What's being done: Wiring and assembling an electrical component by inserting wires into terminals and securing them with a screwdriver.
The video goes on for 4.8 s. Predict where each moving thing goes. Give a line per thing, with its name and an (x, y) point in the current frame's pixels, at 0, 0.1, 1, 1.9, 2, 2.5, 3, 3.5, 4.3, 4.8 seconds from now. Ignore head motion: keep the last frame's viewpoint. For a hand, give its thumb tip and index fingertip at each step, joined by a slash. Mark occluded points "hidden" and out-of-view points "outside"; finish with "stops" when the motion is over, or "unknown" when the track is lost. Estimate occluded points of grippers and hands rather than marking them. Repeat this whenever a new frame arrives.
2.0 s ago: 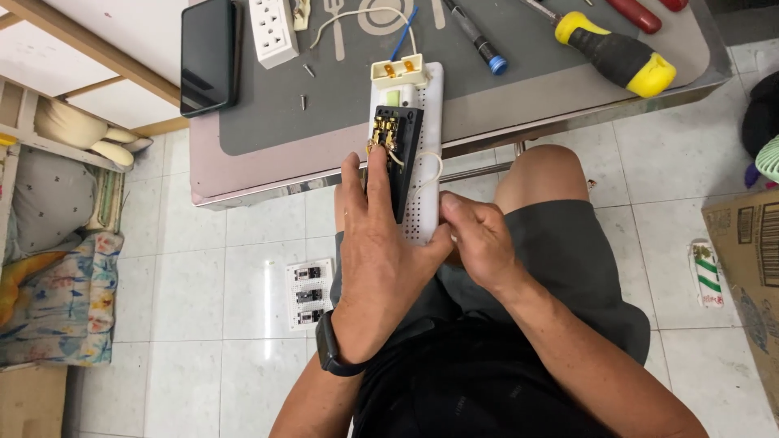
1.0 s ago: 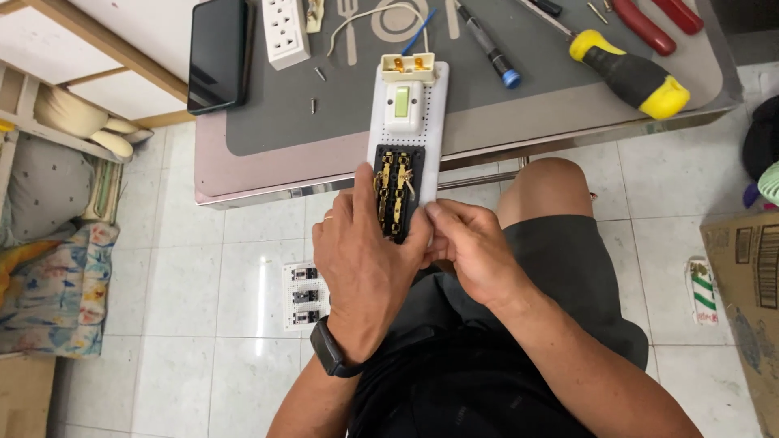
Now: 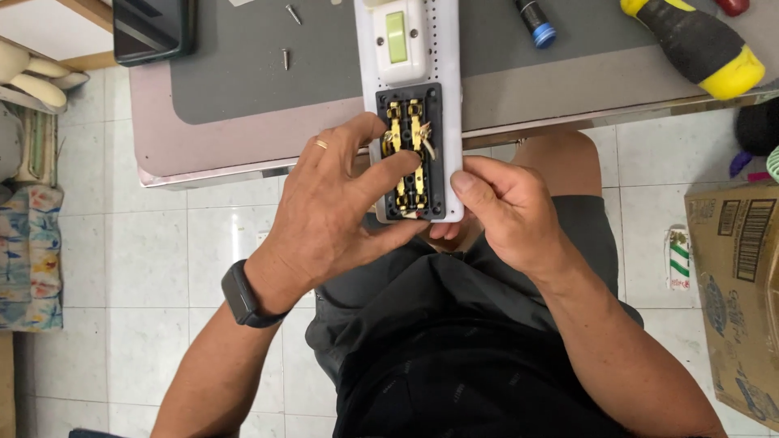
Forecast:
white perforated mounting board with switch and fuse holder: (411, 91) (407, 90) (418, 66) (414, 72) (413, 76) (422, 77) (415, 72) (412, 59) (403, 63) (377, 50)
black socket base with brass contacts: (410, 153) (409, 151) (423, 120) (421, 126) (419, 124) (421, 122) (415, 125) (402, 115) (409, 103) (409, 110)
left hand: (424, 213)/(408, 157) (424, 211)/(401, 150) (440, 188)/(419, 101) (433, 179)/(410, 113) (430, 177)/(410, 118) (434, 179)/(409, 115) (432, 180)/(402, 122) (424, 181)/(391, 111) (435, 180)/(411, 106) (386, 146)/(404, 102)
right hand: (454, 175)/(433, 191) (454, 174)/(434, 192) (468, 154)/(449, 166) (452, 196)/(450, 166) (457, 196)/(455, 165) (465, 197)/(460, 160) (464, 195)/(462, 158) (472, 188)/(469, 153) (465, 172)/(453, 157) (503, 114)/(515, 90)

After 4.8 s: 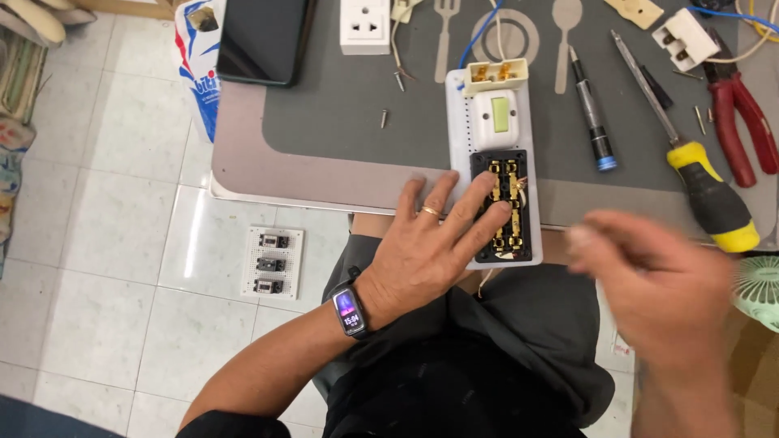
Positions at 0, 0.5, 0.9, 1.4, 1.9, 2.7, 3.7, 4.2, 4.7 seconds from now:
black socket base with brass contacts: (502, 206) (497, 230) (507, 235) (500, 209) (499, 215) (498, 215) (496, 199) stops
small silver screw: (383, 118) (416, 132) (446, 146) (490, 166) hidden hidden (494, 152) stops
small silver screw: (399, 82) (399, 82) (399, 82) (399, 82) (399, 82) (399, 82) (489, 186) (544, 250) hidden
left hand: (469, 225)/(503, 202) (465, 221)/(504, 196) (469, 231)/(506, 207) (460, 224)/(499, 202) (464, 222)/(500, 200) (455, 227)/(496, 203) (513, 258)/(494, 199) (479, 236)/(501, 203) (471, 229)/(503, 203)
right hand: (578, 232)/(589, 214) (398, 108)/(413, 111) (392, 109)/(396, 107) (493, 155)/(488, 149) (475, 143)/(484, 161) (471, 143)/(482, 149) (534, 98)/(581, 129) (544, 248)/(552, 243) (528, 252)/(533, 246)

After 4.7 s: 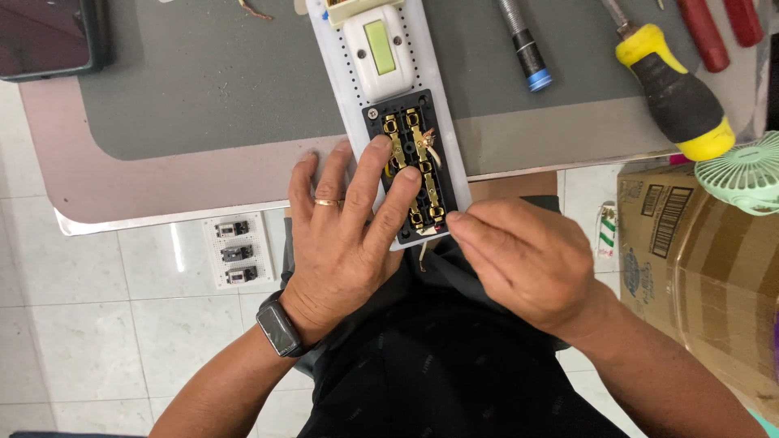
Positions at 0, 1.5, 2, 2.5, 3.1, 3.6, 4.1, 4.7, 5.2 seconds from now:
white perforated mounting board with switch and fuse holder: (392, 107) (392, 107) (392, 107) (392, 107) (392, 107) (389, 73) stops
black socket base with brass contacts: (410, 167) (406, 168) (408, 169) (409, 167) (409, 165) (405, 122) (405, 129) (403, 127) (403, 139)
small silver screw: hidden (447, 227) (447, 227) (447, 227) (448, 227) (465, 48) (467, 31) stops
precision screwdriver with blue cap: (521, 36) (647, 127) (557, 286) (546, 268) (536, 270) (583, 119) (533, 80) stops
left hand: (385, 204)/(410, 169) (435, 222)/(401, 169) (421, 210)/(403, 171) (379, 199)/(404, 169) (394, 199)/(404, 167) (375, 189)/(403, 121) (338, 88)/(341, 65) (336, 65)/(298, 83) (331, 74)/(311, 84)
right hand: (453, 221)/(454, 216) (740, 154)/outside (578, 296)/(593, 275) (527, 270)/(572, 288) (514, 268)/(529, 244) (618, 128)/(620, 124) (553, 94)/(551, 89) (368, 194)/(423, 95) (378, 193)/(412, 97)

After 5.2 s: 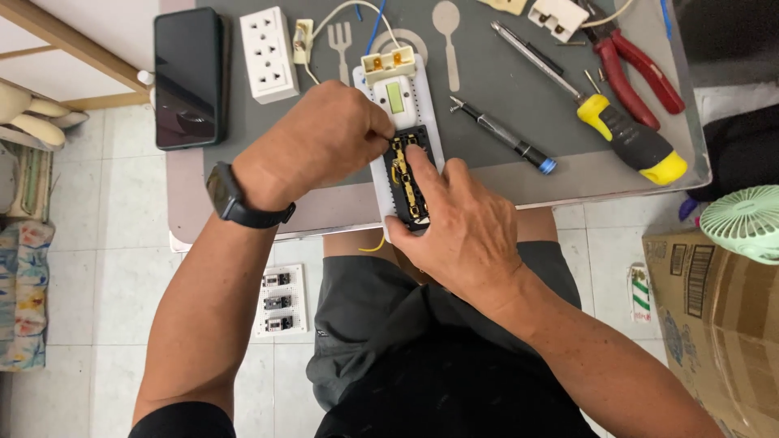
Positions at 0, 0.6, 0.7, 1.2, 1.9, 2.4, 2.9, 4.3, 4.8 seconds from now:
black socket base with brass contacts: (410, 176) (406, 174) (404, 173) (401, 173) (398, 123) (380, 142) (391, 169) (351, 135) (363, 135)
short yellow wire: hidden hidden hidden hidden (401, 158) (394, 180) (384, 172) (396, 153) (394, 157)
left hand: (363, 136)/(349, 141) (380, 136)/(377, 149) (376, 133)/(374, 148) (365, 118)/(354, 143) (381, 191)/(374, 165) (431, 204)/(400, 153) (268, 159)/(261, 133) (366, 167)/(344, 74) (367, 175)/(356, 74)
right hand: (393, 216)/(414, 147) (383, 219)/(414, 151) (383, 216)/(412, 153) (387, 214)/(411, 151) (434, 164)/(436, 113) (423, 174)/(419, 132) (453, 200)/(435, 111) (430, 171)/(426, 174) (422, 171)/(421, 174)

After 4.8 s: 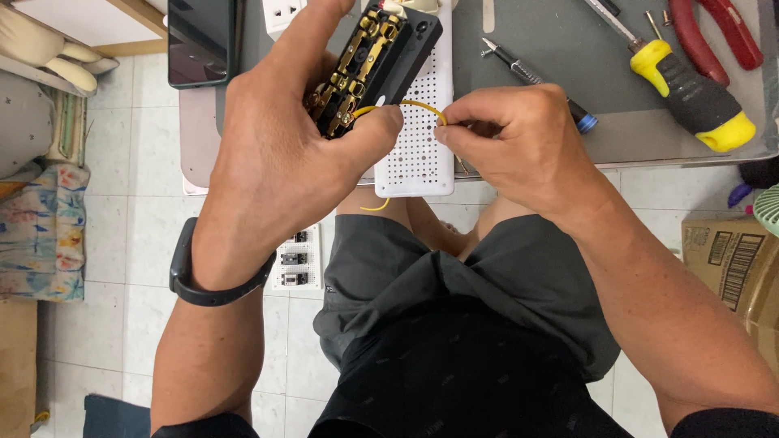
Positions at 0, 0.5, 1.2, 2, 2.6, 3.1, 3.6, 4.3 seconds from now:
white perforated mounting board with switch and fuse holder: (420, 95) (420, 95) (420, 95) (420, 95) (420, 95) (410, 97) (405, 81) (405, 46)
black socket base with brass contacts: (375, 71) (378, 76) (380, 78) (386, 84) (389, 82) (380, 53) (391, 41) (345, 109)
short yellow wire: (411, 103) (415, 109) (414, 119) (418, 131) (435, 109) (432, 94) (453, 73) (410, 98)
left hand: (376, 118)/outside (385, 120)/(376, 10) (385, 126)/(375, 7) (390, 130)/(380, 6) (399, 120)/(375, 17) (383, 92)/(387, 8) (397, 78)/outside (358, 149)/(338, 45)
right hand: (444, 125)/(442, 129) (446, 128)/(445, 134) (438, 132)/(439, 148) (438, 132)/(445, 156) (447, 197)/(468, 231) (418, 182)/(403, 200) (423, 170)/(394, 186) (414, 158)/(392, 163)

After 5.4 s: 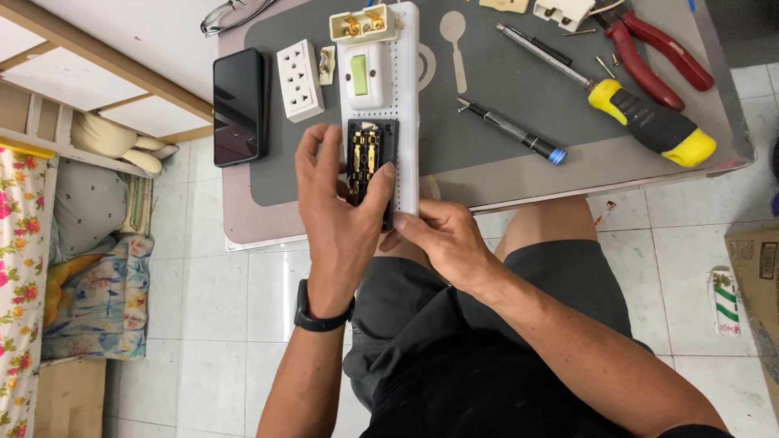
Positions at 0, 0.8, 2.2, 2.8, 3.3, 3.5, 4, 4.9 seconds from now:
white perforated mounting board with switch and fuse holder: (380, 116) (371, 105) (392, 107) (403, 117) (405, 131) (402, 132) (397, 134) (404, 131)
black socket base with brass contacts: (371, 170) (376, 157) (411, 161) (411, 166) (411, 171) (410, 172) (401, 174) (407, 168)
short yellow wire: hidden hidden (435, 170) (430, 174) (429, 176) (428, 175) stops
left hand: (390, 164)/(340, 118) (385, 152)/(330, 109) (405, 201)/(370, 133) (391, 199)/(383, 149) (392, 200)/(386, 154) (386, 199)/(385, 154) (385, 200)/(378, 164) (387, 188)/(381, 164)
right hand: (388, 217)/(382, 233) (396, 216)/(403, 166) (433, 224)/(457, 147) (419, 226)/(451, 159) (421, 224)/(452, 170) (424, 222)/(451, 172) (424, 221)/(427, 184) (432, 220)/(436, 195)

